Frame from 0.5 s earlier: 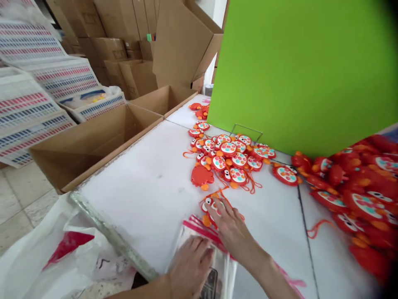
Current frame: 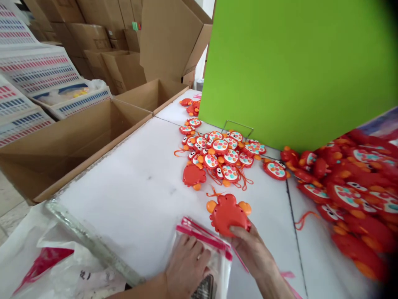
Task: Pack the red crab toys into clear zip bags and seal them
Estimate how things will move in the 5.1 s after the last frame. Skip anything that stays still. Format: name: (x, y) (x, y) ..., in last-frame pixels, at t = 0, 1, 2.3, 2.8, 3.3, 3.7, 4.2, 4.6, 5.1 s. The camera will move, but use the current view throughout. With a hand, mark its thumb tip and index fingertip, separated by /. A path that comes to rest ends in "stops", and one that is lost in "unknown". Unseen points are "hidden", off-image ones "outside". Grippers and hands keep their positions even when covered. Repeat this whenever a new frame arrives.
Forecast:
red crab toy: (229, 216) outside outside outside outside outside (202, 298) outside (93, 134)
clear zip bag: (202, 264) (199, 285) (197, 292) (195, 295) (198, 297) (197, 298) (200, 291) (199, 297) (94, 133)
bunch of pink strips: (287, 281) (287, 281) (287, 281) (287, 281) (287, 281) (287, 281) (287, 281) (287, 281) (274, 277)
pink peel-off strip: hidden hidden (209, 248) (203, 248) (221, 254) outside outside stops
left hand: (209, 268)/(208, 256) (202, 270)/(204, 268) (202, 238)/(201, 252) (201, 249)/(202, 258) (191, 251)/(196, 261) (191, 255)/(191, 259) (191, 248)/(192, 251) (185, 262)/(182, 263) (109, 164)/(108, 152)
right hand: (229, 222)/(227, 209) outside/(231, 280) (214, 277)/(200, 274) (209, 254)/(201, 252) (236, 261)/(234, 261) outside (228, 270)/(230, 274) (241, 273)/(230, 273) (248, 219)/(241, 224)

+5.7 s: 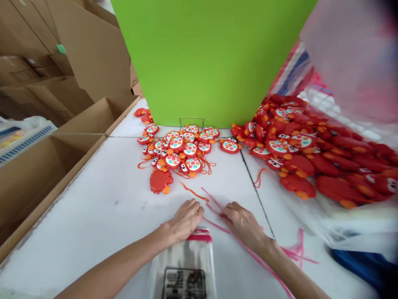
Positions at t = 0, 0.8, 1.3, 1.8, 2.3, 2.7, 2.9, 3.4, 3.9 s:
bunch of pink strips: (252, 237) (275, 251) (279, 269) (277, 283) (269, 284) (264, 284) (261, 284) (253, 278) (275, 281)
left hand: (193, 217)/(200, 221) (258, 256)/(264, 234) (258, 285)/(266, 259) outside/(264, 280) outside/(267, 290) (227, 271)/(236, 263) (226, 268)/(235, 261) (215, 226)/(221, 227) (251, 265)/(256, 269)
right hand: (226, 215)/(225, 222) (306, 240)/(300, 226) (281, 240)/(266, 225) (297, 262)/(293, 259) (265, 270)/(256, 271) (277, 272)/(268, 256) (274, 265)/(265, 252) (256, 264)/(253, 271) (282, 267)/(271, 249)

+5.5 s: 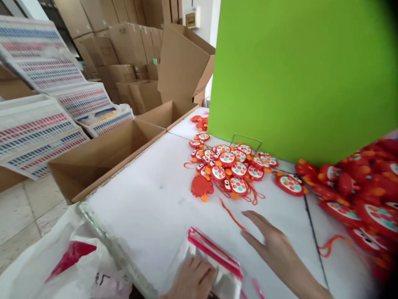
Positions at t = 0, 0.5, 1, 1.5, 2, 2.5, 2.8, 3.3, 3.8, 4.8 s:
red crab toy: (201, 186) (201, 198) (202, 223) (207, 234) (246, 225) (241, 287) (229, 298) (216, 257) (224, 268) (218, 277)
clear zip bag: (210, 270) (210, 270) (210, 270) (210, 270) (210, 270) (203, 291) (200, 292) (200, 297) (197, 295) outside
right hand: (246, 231)/(243, 214) (198, 196)/(201, 183) (216, 210)/(211, 207) (221, 222)/(212, 212) (249, 222)/(251, 211) (252, 282)/(253, 266) outside/(235, 277) (223, 274)/(226, 251) (234, 286)/(237, 260) (237, 289)/(227, 264)

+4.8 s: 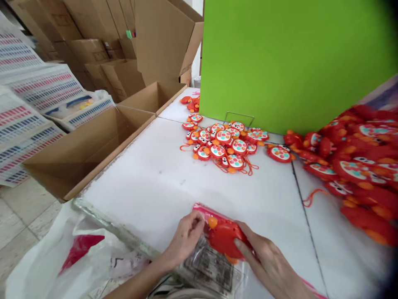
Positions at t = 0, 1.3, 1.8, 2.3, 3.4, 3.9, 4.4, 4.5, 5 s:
red crab toy: (226, 238) (207, 260) (211, 261) (210, 256) (182, 207) (117, 124) hidden hidden hidden
red crab toy: (225, 137) (225, 137) (225, 137) (225, 137) (225, 137) (222, 136) (233, 181) (236, 195) (238, 248)
clear zip bag: (213, 259) (207, 254) (213, 256) (212, 256) (182, 203) (116, 123) hidden hidden hidden
clear zip bag: hidden hidden hidden hidden (213, 223) (213, 223) (213, 223) (213, 223) (215, 244)
pink peel-off strip: hidden (208, 219) (246, 226) (311, 250) stops
left hand: (205, 219)/(205, 228) (203, 222)/(208, 230) (202, 219)/(203, 227) (202, 223)/(203, 226) (159, 187)/(156, 188) unknown
right hand: (245, 244)/(233, 227) (208, 221)/(203, 221) (256, 226)/(254, 232) unknown

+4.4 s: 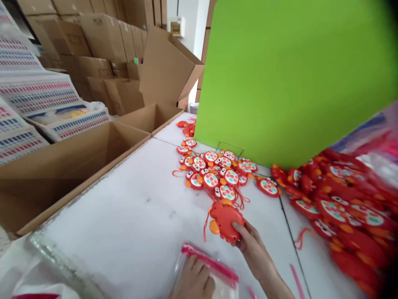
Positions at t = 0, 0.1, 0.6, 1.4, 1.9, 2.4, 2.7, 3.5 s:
red crab toy: (226, 220) (230, 237) outside (219, 270) (219, 287) outside outside outside
clear zip bag: (207, 276) (207, 276) outside outside outside outside outside outside
left hand: (213, 283)/(209, 283) (210, 290)/(211, 285) (202, 290)/(213, 266) (209, 297)/(212, 293) (184, 261)/(189, 260) (194, 259)/(194, 263) (199, 265)/(197, 276) (201, 276)/(202, 292)
right hand: (232, 220)/(228, 219) (238, 235)/(234, 229) outside/(243, 290) (228, 288)/(226, 261) outside/(232, 268) (236, 298)/(225, 267) (235, 298)/(222, 270) (205, 275)/(201, 279)

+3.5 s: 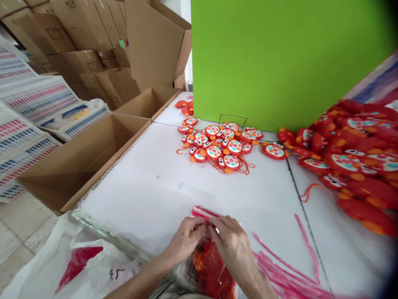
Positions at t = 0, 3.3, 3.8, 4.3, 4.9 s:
red crab toy: (274, 151) (274, 151) (271, 148) (256, 189) (233, 268)
clear zip bag: hidden (214, 230) (214, 230) (214, 230) (213, 252)
left hand: (209, 225)/(211, 236) (215, 245)/(217, 240) unknown
right hand: (213, 225)/(209, 228) (286, 214)/(284, 197) (267, 155)/(266, 144) (263, 188)/(256, 185) (244, 275)/(236, 246)

